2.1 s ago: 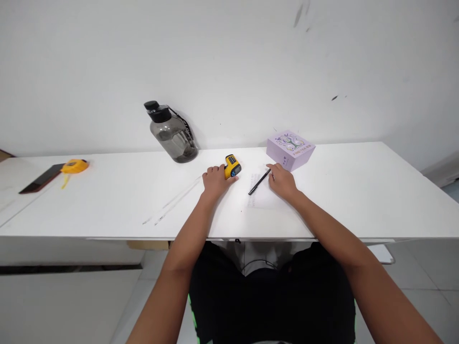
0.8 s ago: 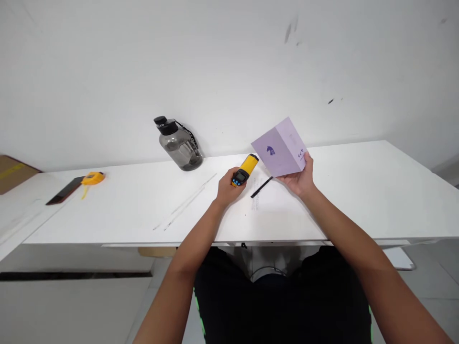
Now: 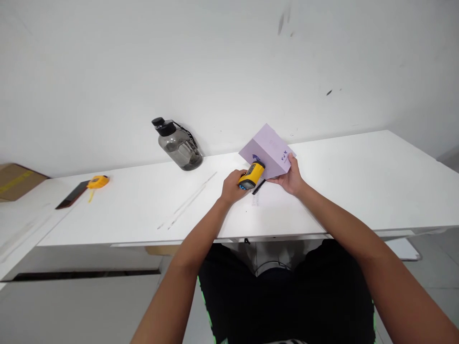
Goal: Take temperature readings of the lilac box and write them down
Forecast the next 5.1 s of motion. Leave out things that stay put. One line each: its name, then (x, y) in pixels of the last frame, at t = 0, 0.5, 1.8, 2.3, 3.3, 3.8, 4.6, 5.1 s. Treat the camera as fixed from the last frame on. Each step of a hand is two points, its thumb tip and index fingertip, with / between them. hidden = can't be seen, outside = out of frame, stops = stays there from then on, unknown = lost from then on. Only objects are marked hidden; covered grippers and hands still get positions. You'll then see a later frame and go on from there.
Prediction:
yellow infrared thermometer: (251, 176) (250, 175) (246, 176) (246, 177) (246, 176) (241, 174) stops
lilac box: (268, 152) (266, 151) (270, 156) (269, 158) (275, 152) (308, 150) (304, 150) (304, 150)
black pen: (259, 186) (259, 186) (259, 186) (259, 186) (259, 186) (259, 186) (266, 185) (269, 171)
left hand: (251, 184)/(249, 174) (249, 184)/(248, 174) (247, 183)/(245, 174) (246, 184)/(245, 174) (244, 183)/(243, 173) (246, 181)/(235, 173) stops
right hand: (291, 152)/(276, 155) (290, 153)/(276, 156) (290, 157)/(278, 157) (287, 158)/(277, 158) (296, 154)/(286, 155) (301, 156)/(322, 145) (274, 182)/(266, 179) (271, 177)/(272, 176)

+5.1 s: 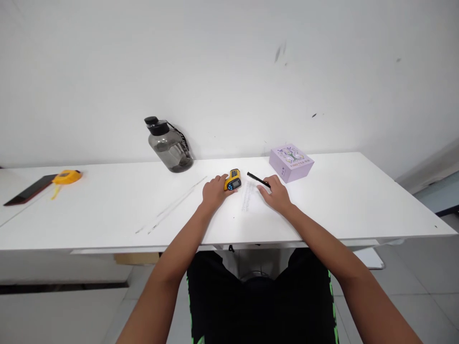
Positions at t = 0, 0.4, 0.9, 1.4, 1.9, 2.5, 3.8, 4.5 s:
black pen: (259, 180) (271, 186) (268, 191) (269, 190) (269, 190) (269, 191) (270, 189) (252, 197)
right hand: (260, 186)/(261, 184) (262, 182)/(253, 181) (255, 193)/(255, 195) (256, 192)/(256, 195) (256, 192)/(257, 196) (256, 192)/(257, 195) (258, 192)/(259, 196) (258, 190)/(252, 185)

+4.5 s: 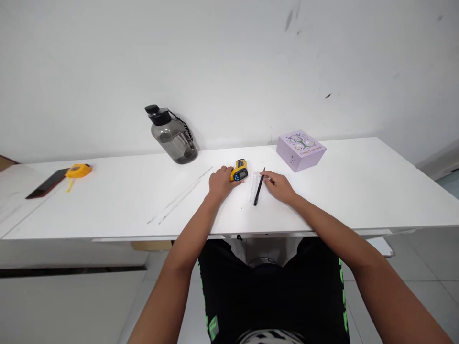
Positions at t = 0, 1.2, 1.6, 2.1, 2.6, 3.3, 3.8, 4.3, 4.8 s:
lilac box: (301, 151) (301, 151) (301, 151) (301, 151) (301, 151) (301, 151) (301, 152) (295, 149) (288, 143)
black pen: (260, 186) (256, 173) (256, 173) (257, 175) (259, 175) stops
right hand: (265, 179)/(259, 174) (265, 174)/(262, 168) (265, 175)/(263, 169) (265, 176)/(262, 170) (265, 176)/(262, 169) (290, 160)/(286, 156) (293, 158)/(317, 147) (295, 156)/(318, 147) (310, 147)/(295, 148)

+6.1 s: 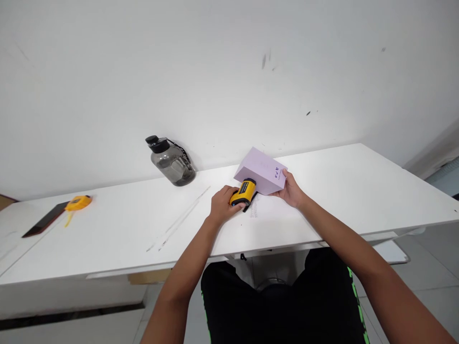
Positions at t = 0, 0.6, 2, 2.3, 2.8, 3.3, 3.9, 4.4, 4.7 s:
yellow infrared thermometer: (244, 193) (244, 193) (244, 193) (245, 193) (244, 193) (244, 193) (239, 190) (230, 186) (231, 188)
lilac box: (261, 171) (261, 171) (261, 172) (261, 172) (261, 172) (261, 171) (276, 156) (301, 152) (300, 153)
left hand: (246, 203)/(239, 191) (246, 203)/(240, 191) (245, 203)/(238, 191) (245, 203)/(238, 191) (246, 202)/(238, 190) (246, 203)/(238, 188) (241, 197)/(232, 186) (234, 190)/(223, 183) (235, 191)/(224, 184)
right hand: (282, 168)/(271, 169) (282, 168)/(270, 169) (282, 169)/(270, 170) (282, 169)/(270, 170) (282, 169)/(271, 171) (282, 169)/(271, 171) (297, 163)/(288, 161) (308, 158)/(322, 159) (302, 162)/(323, 155)

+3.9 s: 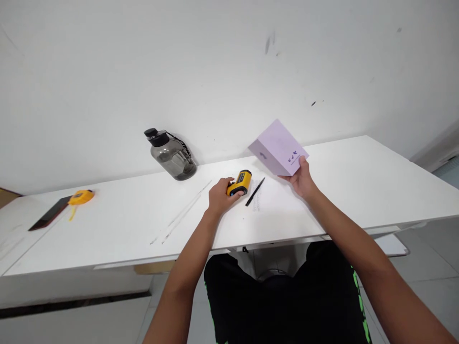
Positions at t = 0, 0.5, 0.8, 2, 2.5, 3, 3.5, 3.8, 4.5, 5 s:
yellow infrared thermometer: (240, 183) (231, 180) stops
lilac box: (278, 149) (304, 145) (303, 146) (301, 154) stops
black pen: (255, 191) (255, 191) (255, 191) (255, 191) (255, 191) (255, 191) (255, 191) (255, 191) (262, 199) (256, 181)
left hand: (242, 190)/(233, 180) (235, 184)/(224, 177) (236, 185)/(225, 178) (238, 186)/(228, 179) stops
right hand: (301, 156)/(290, 154) (312, 151)/(325, 151) (305, 154)/(327, 148) (290, 167)/(313, 153) (289, 168)/(312, 153) (289, 167)/(310, 153) (288, 167)/(310, 153) (290, 164)/(309, 148) (276, 187)/(262, 184) (272, 177)/(267, 179)

